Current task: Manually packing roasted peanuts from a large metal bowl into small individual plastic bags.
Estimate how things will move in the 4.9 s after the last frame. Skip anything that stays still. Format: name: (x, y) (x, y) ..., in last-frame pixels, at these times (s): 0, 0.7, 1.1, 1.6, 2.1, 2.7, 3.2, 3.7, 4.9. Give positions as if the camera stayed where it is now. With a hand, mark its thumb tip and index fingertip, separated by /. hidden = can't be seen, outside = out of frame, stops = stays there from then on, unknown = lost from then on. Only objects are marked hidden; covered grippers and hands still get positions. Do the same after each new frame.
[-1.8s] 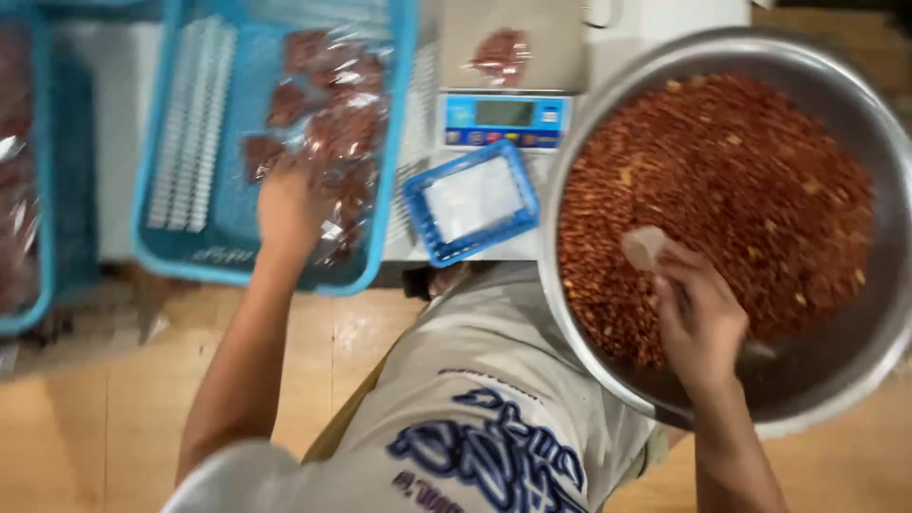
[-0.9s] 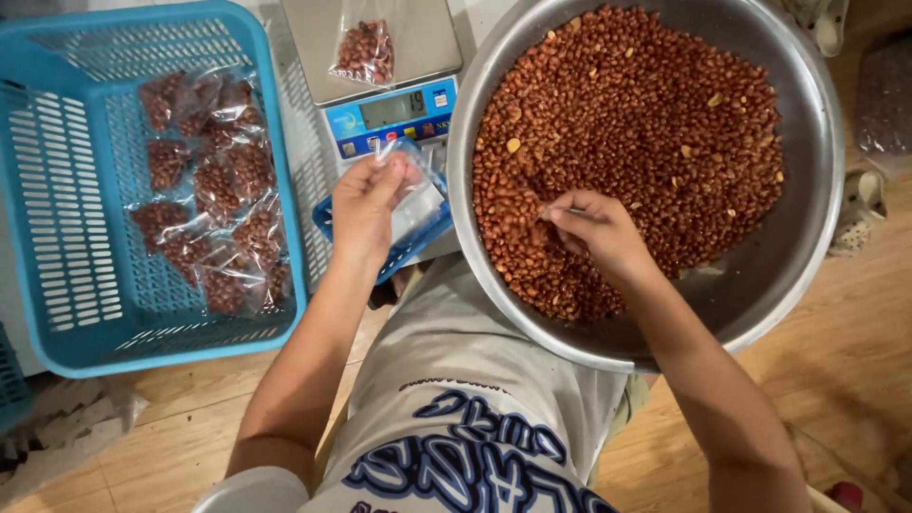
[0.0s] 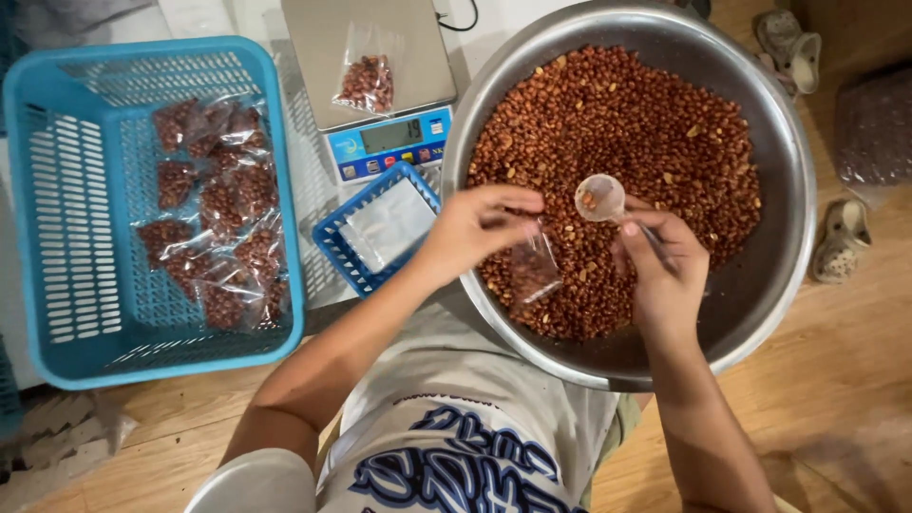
small translucent plastic scoop: (600, 198) (610, 241) (572, 264) (569, 264) (552, 257) (555, 259) (600, 215) (555, 263) (565, 249)
small clear peanut bag: (366, 80) (366, 80) (351, 84) outside (239, 136) (248, 117) stops
small clear peanut bag: (533, 265) (476, 176) (369, 108) (379, 82) (379, 82) (379, 82) (379, 82) (379, 82) (510, 311)
small clear peanut bag: hidden hidden hidden hidden hidden (399, 206) (542, 239) (461, 146) (375, 75)
left hand: (536, 230)/(539, 195) (480, 164)/(487, 164) (358, 72)/(364, 70) outside (253, 144)/(258, 132) (404, 211)/(415, 206) (550, 255)/(552, 212) (449, 118)/(445, 111) (517, 299)/(535, 269)
right hand: (630, 225)/(622, 222) (618, 271)/(618, 266) (588, 293)/(587, 283) (588, 295)/(588, 283) (573, 288)/(573, 278) (562, 260)/(556, 259) (624, 251)/(618, 243) (566, 280)/(568, 274) (587, 286)/(582, 275)

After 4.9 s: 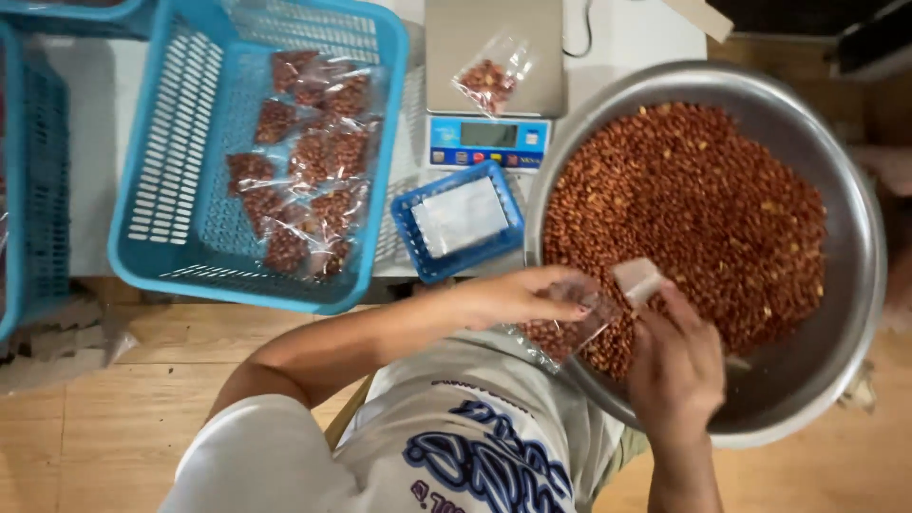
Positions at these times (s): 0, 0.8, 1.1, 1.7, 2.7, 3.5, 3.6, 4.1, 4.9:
small translucent plastic scoop: (637, 281) (644, 311) (604, 318) (703, 271) (678, 272) (631, 271) (600, 269) (614, 251) (677, 258)
small clear peanut bag: (564, 328) (365, 86) (365, 86) (365, 86) (365, 86) hidden hidden hidden hidden
small clear peanut bag: (489, 80) (489, 80) (489, 80) (489, 80) (485, 18) (344, 83) (339, 77) (348, 84) (348, 84)
small clear peanut bag: hidden hidden (468, 217) (622, 274) (482, 73) stops
small clear peanut bag: hidden hidden hidden hidden hidden hidden hidden (470, 207) (606, 265)
left hand: (578, 318)/(595, 293) (434, 179)/(446, 176) (491, 228)/(493, 225) (638, 294)/(644, 257) (464, 21)/outside (359, 96)/(365, 74) (349, 111)/(357, 95) (462, 240)/(493, 214) (622, 287)/(632, 250)
right hand: (650, 321)/(650, 309) (649, 329)/(652, 323) (614, 322)/(609, 316) (709, 305)/(707, 303) (694, 317)/(692, 308) (641, 307)/(644, 294) (614, 303)/(612, 290) (618, 273)/(617, 270) (693, 300)/(689, 294)

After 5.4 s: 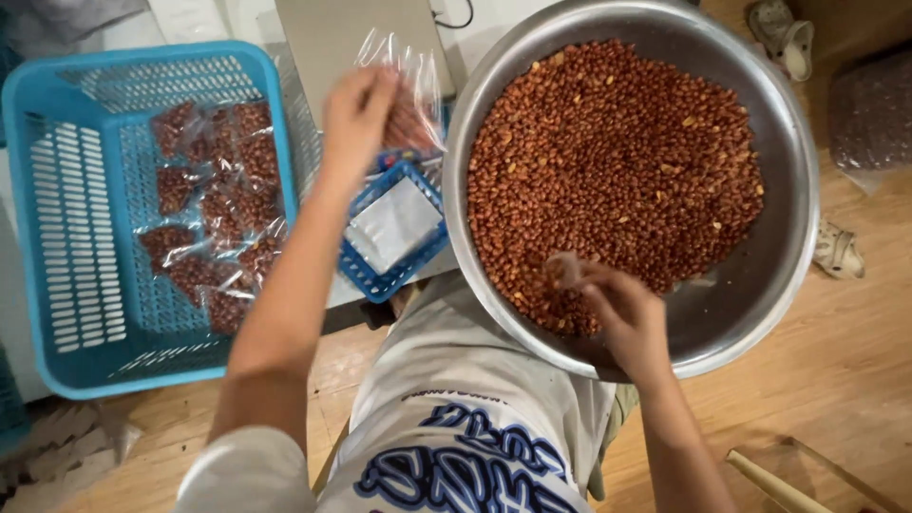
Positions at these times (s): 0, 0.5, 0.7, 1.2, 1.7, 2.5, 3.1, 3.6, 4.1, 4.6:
small translucent plastic scoop: (563, 269) (567, 259) (565, 251) (602, 146) (529, 232) (562, 260) (589, 246) (620, 214) (526, 254) (560, 196)
small clear peanut bag: (379, 78) (258, 42) (131, 120) (135, 146) stops
small clear peanut bag: (410, 117) (375, 80) (375, 80) (375, 80) (375, 80) (375, 80) (315, 12) (505, 306) (129, 157) (168, 189)
small clear peanut bag: hidden hidden hidden (407, 217) (424, 189) (462, 152) (342, 78) stops
left hand: (389, 81)/(397, 82) (218, 22)/(201, 1) (109, 84)/(92, 76) (424, 244)/(420, 220) (419, 179)/(418, 170) (448, 116)/(450, 116) outside (494, 282)/(519, 273) (134, 169)/(118, 129) (397, 254)/(409, 219)
right hand: (587, 295)/(585, 268) (595, 285)/(591, 275) (591, 276)/(587, 260) (600, 156)/(603, 154) (556, 241)/(546, 238) (580, 273)/(581, 266) (613, 282)/(608, 266) (634, 256)/(626, 248) (549, 282)/(542, 273) (565, 211)/(564, 211)

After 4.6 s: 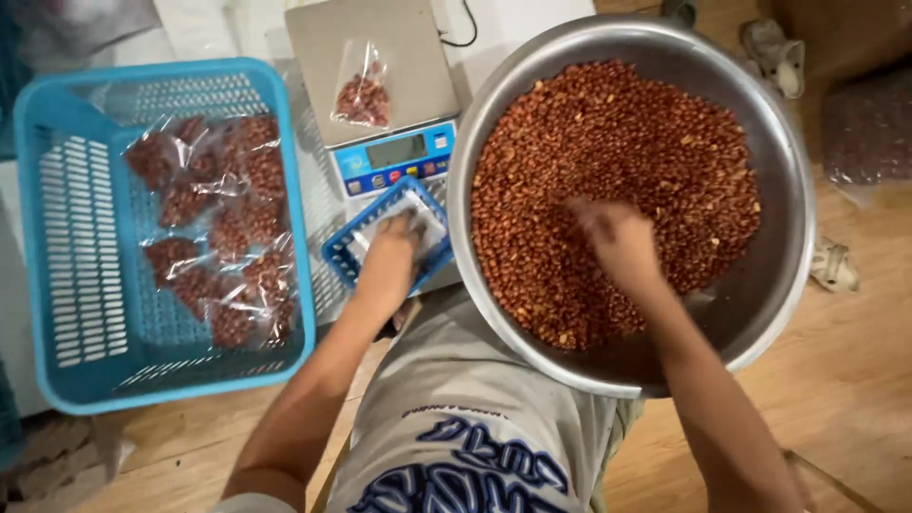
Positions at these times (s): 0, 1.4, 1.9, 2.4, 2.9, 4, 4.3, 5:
small translucent plastic scoop: (577, 209) (590, 279) (610, 272) (552, 270) (563, 292) (611, 250) (633, 254) (595, 274)
small clear peanut bag: (362, 95) (362, 95) (371, 43) (506, 324) (191, 318) stops
small clear peanut bag: (410, 225) (425, 118) (382, 93) (382, 93) (382, 93) (382, 93) (382, 93) (346, 51)
small clear peanut bag: hidden hidden hidden hidden hidden (564, 257) (590, 276) (380, 89)
left hand: (414, 261)/(427, 228) (406, 79)/(422, 87) (344, 34)/(323, 14) (512, 310)/(529, 278) (170, 314)/(168, 294) (543, 251)/(544, 241) (589, 285)/(591, 250) (362, 49)/(354, 34)
right hand: (582, 225)/(581, 224) (613, 308)/(608, 296) (632, 310)/(630, 298) (576, 306)/(579, 297) (584, 325)/(582, 310) (629, 280)/(622, 272) (647, 294)/(645, 285) (620, 311)/(615, 300)

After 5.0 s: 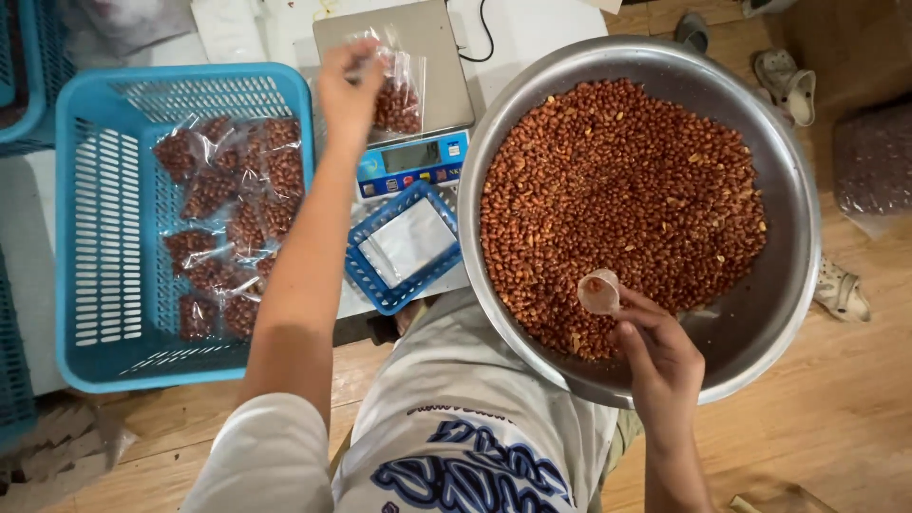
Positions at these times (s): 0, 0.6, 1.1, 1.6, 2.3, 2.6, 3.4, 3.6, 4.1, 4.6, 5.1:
small translucent plastic scoop: (598, 292) (599, 298) (576, 333) (605, 278) (604, 306) (600, 310) (628, 309) (584, 333) (608, 265) (647, 255) (587, 294)
small clear peanut bag: (368, 64) (191, 291) (163, 306) stops
small clear peanut bag: (399, 103) (419, 108) (419, 108) (419, 108) (419, 108) (356, 66) (274, 285) stops
small clear peanut bag: hidden hidden (431, 238) (540, 270) (484, 176) (389, 107) stops
small clear peanut bag: hidden hidden hidden hidden hidden hidden hidden (426, 230) (545, 265) (562, 310) (572, 299)
left hand: (383, 63)/(376, 49) (198, 294)/(166, 293) (432, 273)/(453, 247) (533, 266)/(531, 249) (472, 150)/(475, 144) (372, 57)/(355, 41) (361, 250)/(369, 239) (430, 252)/(442, 233) (550, 270)/(553, 255) (595, 306)/(600, 280) (565, 287)/(571, 287)
right hand: (622, 330)/(617, 319) (620, 333)/(618, 322) (581, 349)/(582, 341) (628, 311)/(621, 301) (636, 341)/(627, 329) (630, 346)/(623, 336) (645, 328)/(646, 318) (593, 347)/(593, 335) (635, 299)/(626, 291) (652, 290)/(652, 284) (576, 323)/(580, 316)

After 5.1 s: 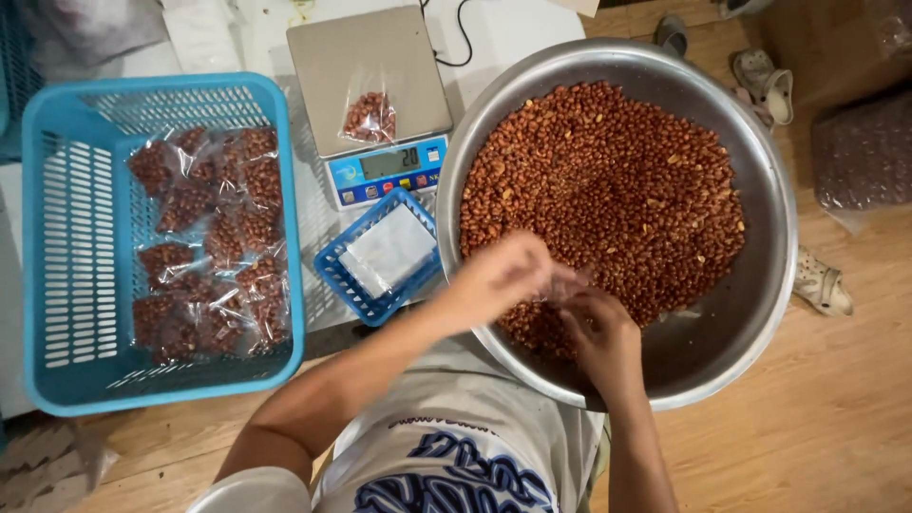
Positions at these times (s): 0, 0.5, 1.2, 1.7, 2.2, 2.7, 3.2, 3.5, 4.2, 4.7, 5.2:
small translucent plastic scoop: (573, 285) (545, 292) (539, 223) (527, 243) (533, 229) (586, 206) (539, 273) (613, 221) (602, 260) (579, 278) (727, 249)
small clear peanut bag: (369, 114) (369, 114) (493, 238) (533, 310) (247, 227) (237, 221) (237, 221) (237, 221) (237, 221) hidden hidden
small clear peanut bag: (556, 288) (386, 128) (376, 108) (376, 108) (376, 108) (376, 108) (376, 108) (376, 108) (380, 86) (184, 152) (201, 142)
small clear peanut bag: hidden hidden hidden hidden hidden hidden (418, 212) (548, 251) (394, 124) (371, 117) (371, 117)
left hand: (548, 276)/(553, 276) (370, 97)/(372, 91) (481, 197)/(496, 192) (536, 271)/(552, 274) (281, 224)/(295, 222) (360, 243)/(368, 242) (407, 205)/(418, 201) (527, 252)/(531, 228) (382, 98)/(388, 97) (184, 141)/(179, 116) (357, 241)/(356, 234)
right hand: (563, 313)/(566, 307) (565, 317)/(563, 314) (567, 241)/(565, 238) (553, 252)/(551, 248) (563, 242)/(559, 240) (593, 219)/(603, 208) (564, 274)/(553, 278) (641, 251)/(639, 246) (621, 290)/(619, 282) (600, 306)/(600, 299) (744, 258)/(721, 253)

